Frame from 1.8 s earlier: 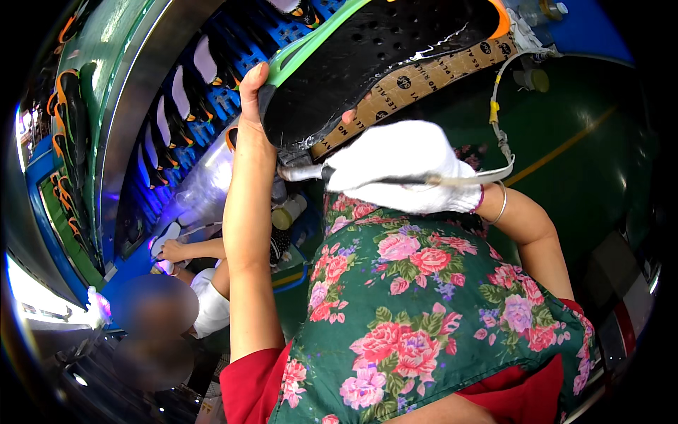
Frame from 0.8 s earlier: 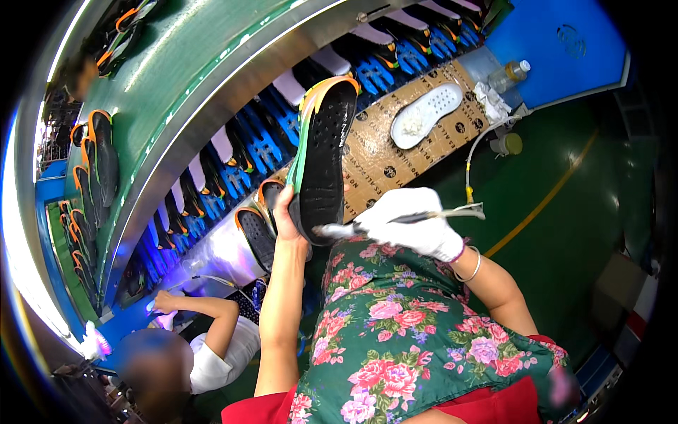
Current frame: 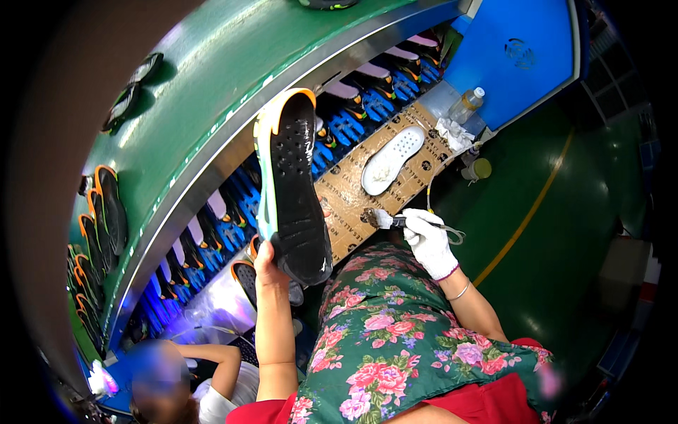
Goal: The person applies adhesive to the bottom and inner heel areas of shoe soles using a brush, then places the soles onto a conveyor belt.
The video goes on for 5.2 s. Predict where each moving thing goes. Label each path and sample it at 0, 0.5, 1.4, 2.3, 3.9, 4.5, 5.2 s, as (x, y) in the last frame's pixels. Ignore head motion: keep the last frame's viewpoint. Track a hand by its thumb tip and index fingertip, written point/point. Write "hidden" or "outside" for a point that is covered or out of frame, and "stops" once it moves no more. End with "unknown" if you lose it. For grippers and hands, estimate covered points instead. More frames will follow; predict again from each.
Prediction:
adhesive brush with feed tube: (400, 222) (408, 225) (403, 218) (390, 211) (291, 267) (283, 251) (264, 276)
black shoe sole with orange and green trim: (293, 185) (239, 37) (243, 9) (243, 9) hidden hidden hidden
black shoe sole with orange and green trim: hidden hidden hidden hidden (301, 289) (306, 259) (271, 264)
left hand: (266, 246)/(297, 191) (220, 69)/(251, 50) (172, 28)/(196, 29) (179, 117)/(162, 115) (260, 292)/(320, 268) (273, 267)/(305, 235) (241, 275)/(271, 244)
right hand: (411, 219)/(405, 213) (416, 223)/(413, 216) (410, 216)/(406, 210) (397, 209)/(393, 203) (294, 271)/(284, 261) (290, 268)/(269, 260) (275, 289)/(259, 286)

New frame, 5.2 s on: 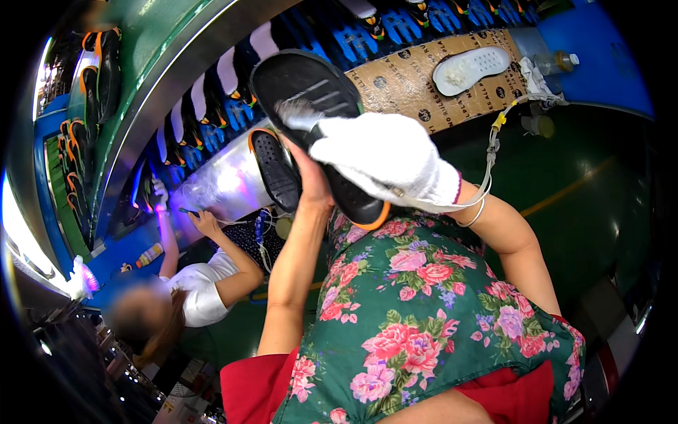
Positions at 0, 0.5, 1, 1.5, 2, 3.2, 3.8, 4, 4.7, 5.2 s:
adhesive brush with feed tube: (334, 138) (337, 147) (335, 186) (344, 163) (345, 181) (356, 187) (388, 104) (387, 125) (385, 115) (378, 93)
black shoe sole with orange and green trim: (320, 132) (286, 118) (258, 106) (259, 92) (318, 96) (360, 109) (349, 117) (353, 123) (335, 121) (345, 120)
left hand: (279, 139)/(323, 109) (237, 142)/(306, 95) (214, 131)/(295, 80) (199, 123)/(298, 75) (267, 84)/(329, 73) (326, 72)/(354, 71) (323, 105)/(353, 95) (329, 120)/(354, 110) (298, 128)/(341, 92) (311, 139)/(359, 110)
right hand: (342, 160)/(325, 149) (346, 170)/(329, 158) (341, 205)/(321, 197) (347, 184)/(330, 173) (349, 193)/(334, 188) (355, 191)/(347, 183) (384, 112)/(379, 97) (378, 131)/(373, 121) (388, 135)/(382, 114) (382, 126)/(369, 92)

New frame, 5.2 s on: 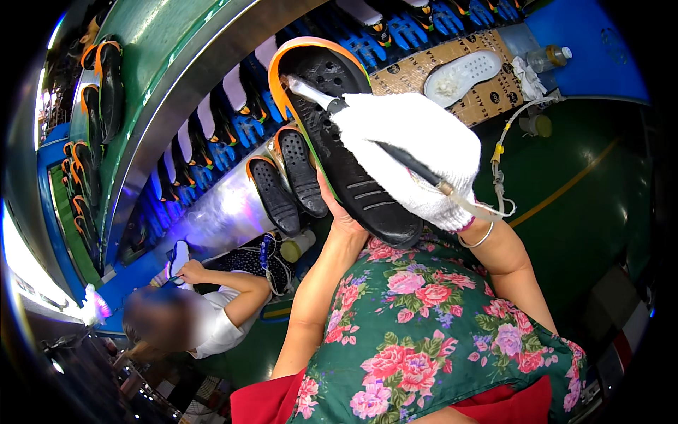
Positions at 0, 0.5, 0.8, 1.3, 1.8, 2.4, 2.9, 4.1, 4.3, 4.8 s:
adhesive brush with feed tube: (358, 125) (370, 129) (385, 127) (373, 141) (392, 147) (374, 168) (379, 159) (366, 209) (362, 192) (368, 180)
black shoe sole with orange and green trim: (341, 143) (340, 137) (342, 134) (336, 128) (339, 130) (344, 115) (312, 101) (340, 95) (362, 100) (359, 95)
left hand: (309, 164)/(354, 131) (316, 157)/(348, 126) (313, 150)/(345, 117) (309, 148)/(357, 111) (314, 146)/(349, 108) (302, 141)/(363, 101) (277, 128)/(344, 81) (260, 101)/(357, 82) (270, 86)/(354, 80) (279, 82)/(352, 78)
right hand: (365, 157)/(347, 127) (374, 154)/(362, 125) (380, 147)/(377, 125) (381, 164)/(371, 137) (395, 167)/(391, 153) (384, 178)/(377, 160) (381, 186)/(370, 170) (370, 216)/(360, 206) (372, 214)/(355, 203) (367, 202)/(358, 190)

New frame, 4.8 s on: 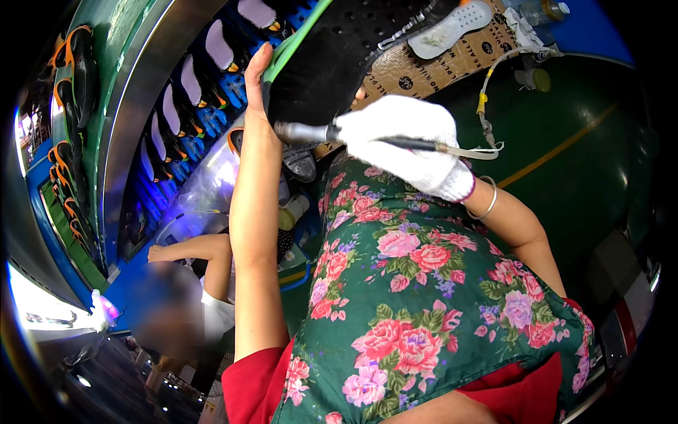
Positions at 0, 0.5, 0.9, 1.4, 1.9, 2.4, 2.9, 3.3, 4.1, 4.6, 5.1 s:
adhesive brush with feed tube: (355, 136) (413, 49) (362, 159) (409, 127) (434, 107) (498, 70) outside (475, 3) (461, 7) (463, 5) (448, 3)
black shoe sole with orange and green trim: (339, 45) (341, 68) (326, 69) (325, 45) (339, 29) (361, 13) (450, 107) (441, 124) (431, 129) (432, 127) (420, 125)
left hand: (248, 41)/(330, 28) (279, 60)/(348, 49) (274, 66)/(339, 52) (270, 75)/(307, 27) (298, 81)/(308, 10) (341, 73)/(322, 1) (430, 174)/(402, 91) (446, 103)/(437, 55) (452, 113)/(444, 78) (433, 96)/(434, 82) (427, 89)/(417, 79)
right hand: (356, 160)/(345, 147) (412, 59)/(407, 43) (365, 162)/(354, 153) (417, 129)/(404, 119) (442, 103)/(436, 95) (518, 78)/(505, 60) outside (501, 2)/outside (487, 1)/outside (476, 2)/outside (443, 14)/outside

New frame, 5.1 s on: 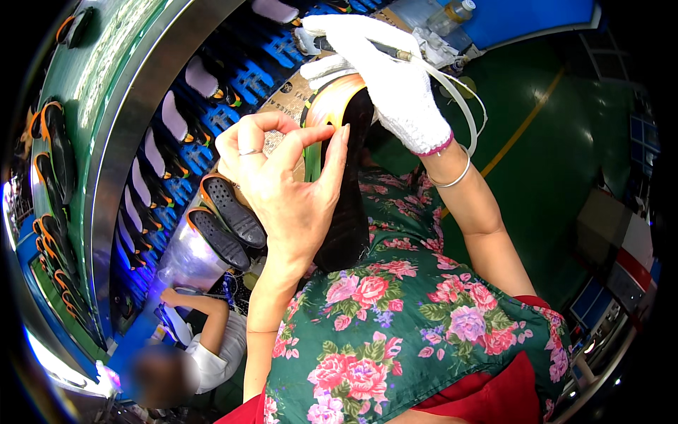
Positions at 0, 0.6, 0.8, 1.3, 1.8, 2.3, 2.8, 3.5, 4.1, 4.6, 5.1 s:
adhesive brush with feed tube: (341, 45) (337, 50) (335, 50) (334, 47) (333, 47) (339, 49) (341, 51) (340, 55) (341, 53) (352, 57) (374, 56)
left hand: (336, 135)/(322, 130) (340, 144)/(326, 143) (347, 150)/(334, 149) (320, 152)/(314, 143) (328, 147)/(319, 136) (336, 145)/(327, 135) (337, 148)/(328, 144) (336, 158)/(326, 154) (323, 165)/(316, 155) (332, 152)/(324, 146) (292, 181)/(294, 170)
right hand: (338, 57)/(318, 28) (338, 54)/(318, 35) (338, 53)/(316, 34) (341, 41)/(317, 26) (343, 43)/(317, 27) (346, 51)/(321, 29) (343, 64)/(325, 34) (345, 53)/(321, 33) (346, 51)/(323, 37) (352, 45)/(324, 34) (372, 48)/(348, 37)

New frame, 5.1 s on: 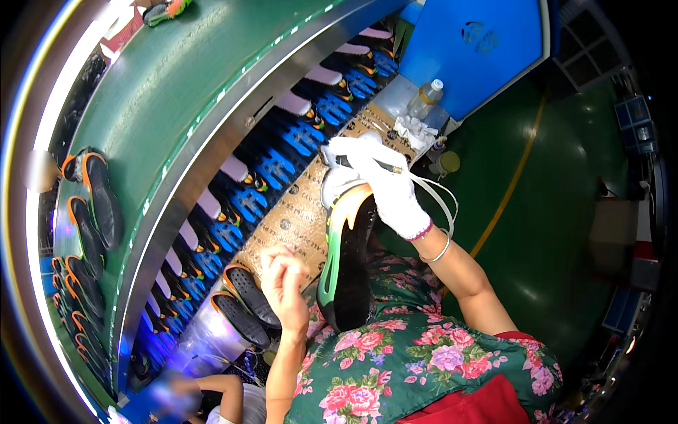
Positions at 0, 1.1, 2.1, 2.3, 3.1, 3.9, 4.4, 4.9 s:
adhesive brush with feed tube: (358, 162) (361, 194) (339, 189) (340, 183) (302, 196) (299, 194) (223, 302) (204, 297)
black shoe sole with orange and green trim: (347, 257) (247, 20) hidden hidden hidden hidden hidden hidden
black shoe sole with orange and green trim: hidden hidden (110, 250) (140, 305) (229, 312) (215, 328) (240, 300) (246, 300)
left hand: (307, 263)/(308, 255) (222, 41)/(259, 25) (124, 273)/(120, 273) (132, 342)/(128, 343) (205, 309)/(228, 288) (195, 315)/(202, 318) (210, 310)/(229, 276) (217, 308)/(237, 274)
right hand: (356, 156)/(338, 148) (370, 183)/(355, 185) (348, 174)/(336, 177) (348, 171)/(337, 171) (310, 193)/(300, 183) (308, 191)/(298, 180) (230, 304)/(219, 289) (219, 311)/(199, 303)

